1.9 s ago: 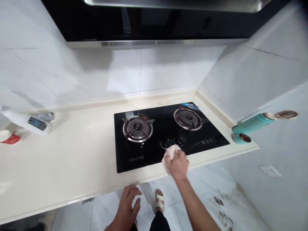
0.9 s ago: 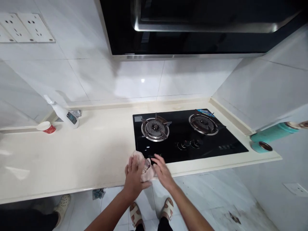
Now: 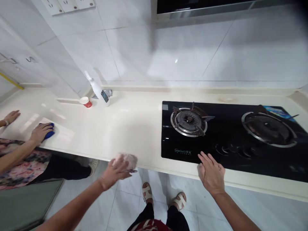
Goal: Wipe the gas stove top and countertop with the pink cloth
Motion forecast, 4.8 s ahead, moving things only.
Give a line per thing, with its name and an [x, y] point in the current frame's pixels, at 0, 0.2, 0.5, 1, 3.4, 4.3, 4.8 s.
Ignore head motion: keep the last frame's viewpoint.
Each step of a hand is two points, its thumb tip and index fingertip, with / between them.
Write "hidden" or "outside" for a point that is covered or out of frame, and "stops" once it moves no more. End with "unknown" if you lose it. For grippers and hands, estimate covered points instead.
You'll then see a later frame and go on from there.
pink cloth: [126, 162] [102, 159] [145, 167] [163, 158] [145, 147] [106, 133] [151, 135]
left hand: [123, 174]/[128, 172] [104, 168]/[108, 165] [150, 180]/[154, 175] [168, 159]/[168, 155] [149, 160]/[149, 150] [110, 137]/[109, 130] [159, 147]/[159, 137]
right hand: [201, 165]/[198, 155] [201, 165]/[198, 156] [201, 166]/[198, 156] [201, 164]/[198, 155] [178, 158]/[179, 147] [167, 151]/[170, 141] [168, 152]/[171, 142]

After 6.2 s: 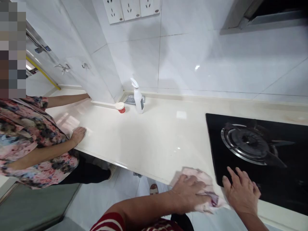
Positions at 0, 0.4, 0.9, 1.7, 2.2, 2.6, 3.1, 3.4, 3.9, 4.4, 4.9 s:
pink cloth: [200, 188] [127, 163] [170, 180] [195, 164] [171, 157] [197, 143] [218, 177] [233, 169] [226, 186] [203, 180] [169, 174]
left hand: [210, 212]/[211, 199] [125, 172]/[129, 167] [179, 194]/[183, 188] [186, 155]/[181, 146] [163, 163]/[164, 151] [163, 163]/[166, 155] [173, 174]/[178, 164] [191, 191]/[196, 173] [190, 187]/[196, 171] [192, 189]/[196, 170] [155, 178]/[158, 161]
right hand: [225, 177]/[228, 167] [226, 178]/[229, 168] [225, 177]/[229, 167] [215, 169]/[215, 157] [165, 169]/[168, 158] [199, 145]/[201, 139] [223, 180]/[226, 176] [231, 167]/[242, 161] [224, 191]/[229, 186] [199, 189]/[205, 180] [168, 190]/[164, 179]

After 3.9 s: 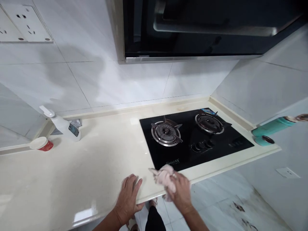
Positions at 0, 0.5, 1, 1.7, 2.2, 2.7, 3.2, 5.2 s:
pink cloth: [165, 179] [150, 186] [123, 199] [132, 208] [134, 191] [136, 181] [120, 176] hidden
left hand: [144, 200]/[143, 181] [144, 201]/[142, 181] [106, 219]/[105, 195] [108, 223]/[108, 200] [107, 216]/[106, 197] [106, 213]/[106, 194] [106, 211]/[102, 192] [83, 208]/[80, 195]
right hand: [165, 185]/[166, 177] [150, 196]/[151, 184] [126, 220]/[118, 211] [134, 217]/[128, 221] [141, 177]/[138, 172] [134, 177]/[139, 164] [111, 184]/[111, 168] unknown

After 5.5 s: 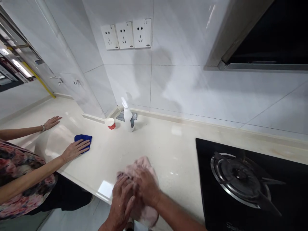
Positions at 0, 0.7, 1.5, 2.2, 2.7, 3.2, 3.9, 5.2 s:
pink cloth: hidden [187, 149] [195, 162] outside [232, 224] outside [200, 161] [218, 142]
left hand: [131, 195]/[134, 183] [144, 185]/[146, 175] [145, 184]/[145, 173] [145, 183]/[145, 173] [146, 183]/[145, 172] [149, 185]/[150, 176] [166, 192]/[169, 187] unknown

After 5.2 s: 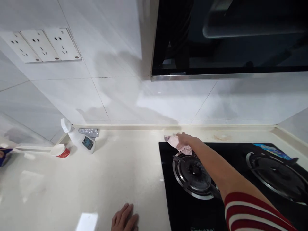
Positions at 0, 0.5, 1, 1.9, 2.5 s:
pink cloth: [178, 143] [194, 141] [218, 160] [228, 197] [193, 229]
right hand: [178, 149]/[176, 138] [192, 144]/[192, 134] [216, 164]/[219, 149] [225, 195]/[228, 187] outside/[182, 218]

